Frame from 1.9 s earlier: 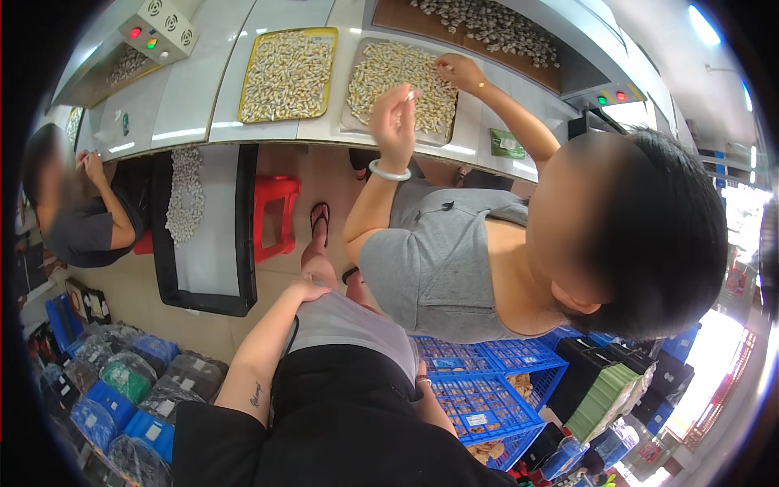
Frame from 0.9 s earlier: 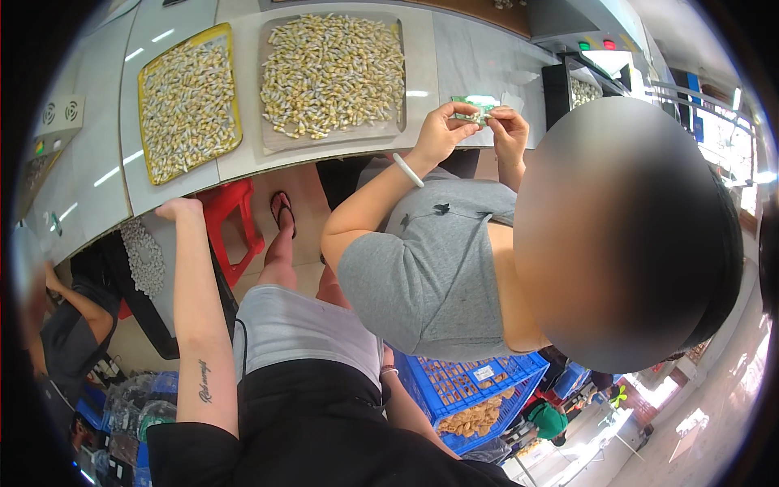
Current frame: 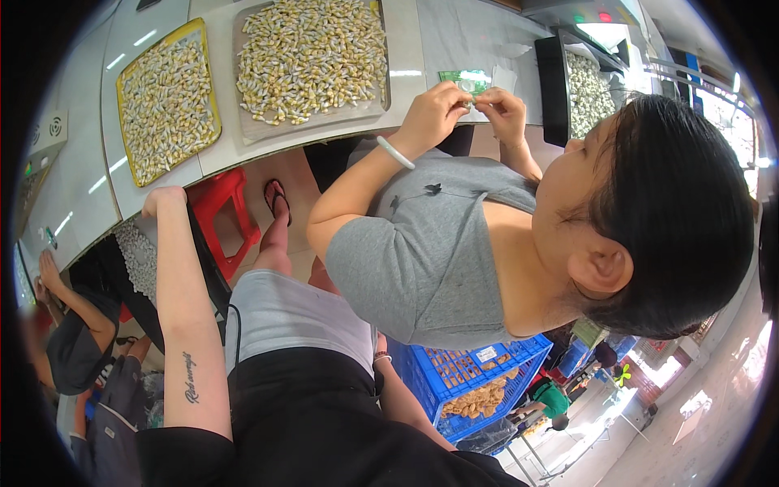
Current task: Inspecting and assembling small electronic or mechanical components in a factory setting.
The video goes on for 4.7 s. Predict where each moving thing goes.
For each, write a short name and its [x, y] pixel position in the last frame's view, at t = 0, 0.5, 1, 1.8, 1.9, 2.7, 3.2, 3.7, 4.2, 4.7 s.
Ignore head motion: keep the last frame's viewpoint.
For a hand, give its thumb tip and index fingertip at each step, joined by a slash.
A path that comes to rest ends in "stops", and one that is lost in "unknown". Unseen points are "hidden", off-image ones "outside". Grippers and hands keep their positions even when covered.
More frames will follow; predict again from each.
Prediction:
left hand: [146, 196]/[158, 186] [163, 184]/[161, 201] [168, 185]/[162, 199] [172, 189]/[164, 198] [173, 189]/[164, 198] [176, 192]/[167, 197] stops

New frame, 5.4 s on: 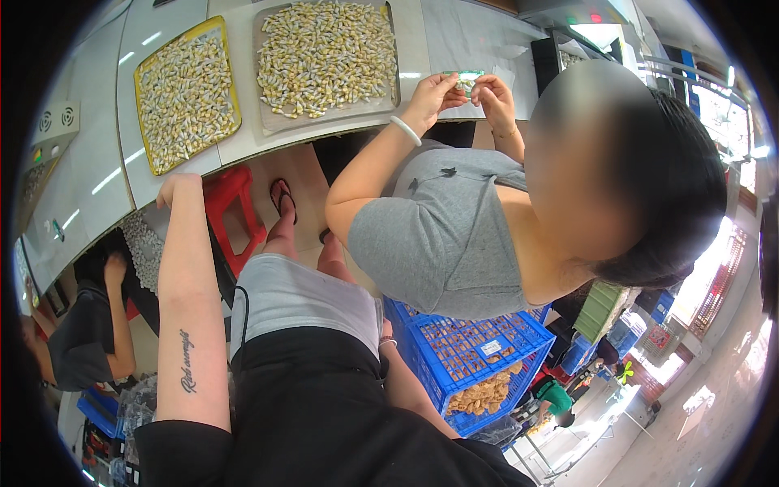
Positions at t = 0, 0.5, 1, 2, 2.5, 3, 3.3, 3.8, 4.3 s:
left hand: [188, 182]/[181, 192] [185, 179]/[185, 195] [175, 183]/[189, 190] [177, 178]/[191, 182] [176, 176]/[190, 180] [176, 176]/[189, 179] [177, 177]/[189, 180] [175, 177]/[187, 180] [172, 181]/[185, 183]
right hand: [372, 316]/[373, 317] [374, 317]/[376, 317] [384, 310]/[384, 312] [384, 305]/[388, 303] stops

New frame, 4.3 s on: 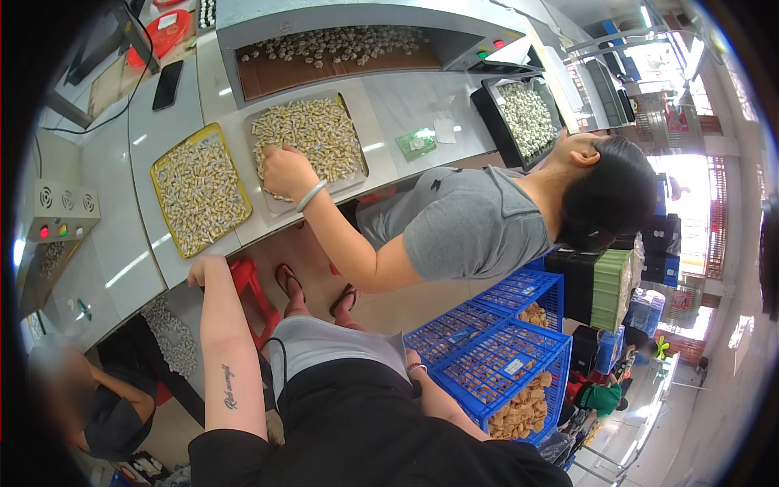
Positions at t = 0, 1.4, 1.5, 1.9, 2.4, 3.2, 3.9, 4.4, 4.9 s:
left hand: [192, 268]/[203, 271] [193, 272]/[202, 274] [193, 272]/[202, 275] [194, 274]/[203, 276] [194, 277]/[203, 279] [196, 282]/[205, 284] [195, 276]/[201, 281] [204, 272]/[194, 281] [203, 276]/[219, 281]

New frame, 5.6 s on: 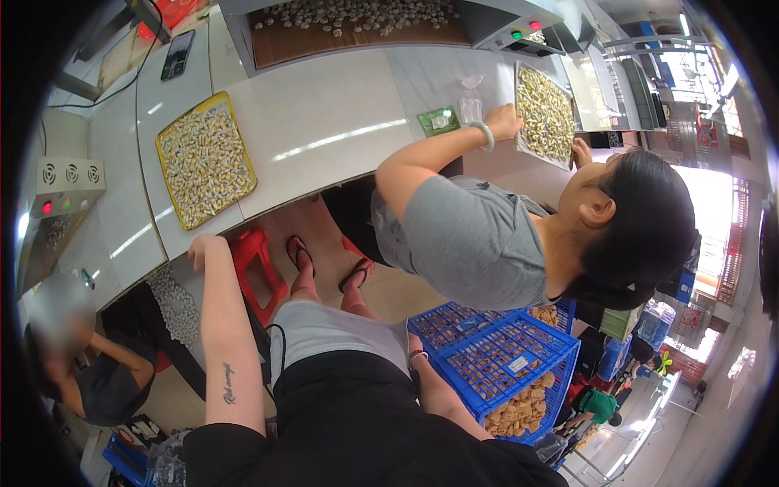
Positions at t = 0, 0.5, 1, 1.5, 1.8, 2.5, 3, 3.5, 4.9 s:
yellow tray of small components: [204, 161] [207, 159] [216, 155] [273, 140] [283, 140] [471, 81] stops
black pen: hidden hidden hidden hidden hidden outside outside [177, 187] [169, 200]
right hand: [402, 335]/[402, 335] [405, 329]/[404, 328] [401, 330]/[403, 327] [403, 331]/[404, 328] [400, 324]/[398, 321] [403, 322]/[403, 321] [395, 323]/[397, 323] [397, 317]/[398, 317] [386, 336]/[391, 330]

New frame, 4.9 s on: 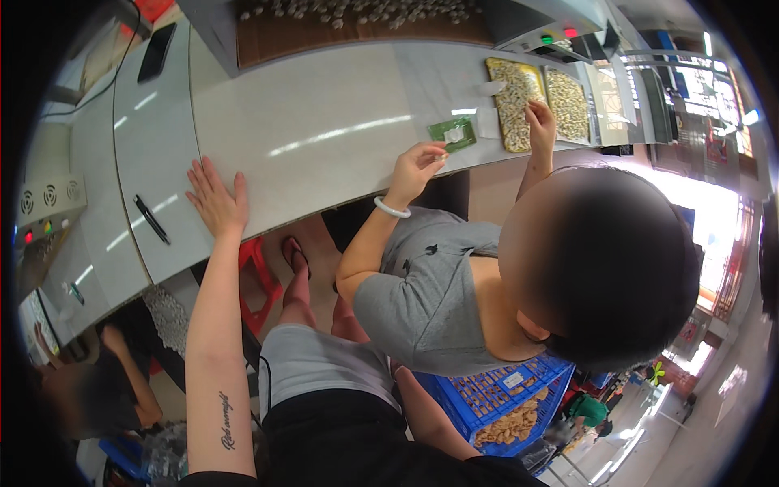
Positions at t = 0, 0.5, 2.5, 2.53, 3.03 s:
right hand: [381, 349]/[386, 342] [474, 187]/[476, 177] [482, 131]/[481, 125] [482, 131]/[481, 125] [478, 140]/[477, 134]

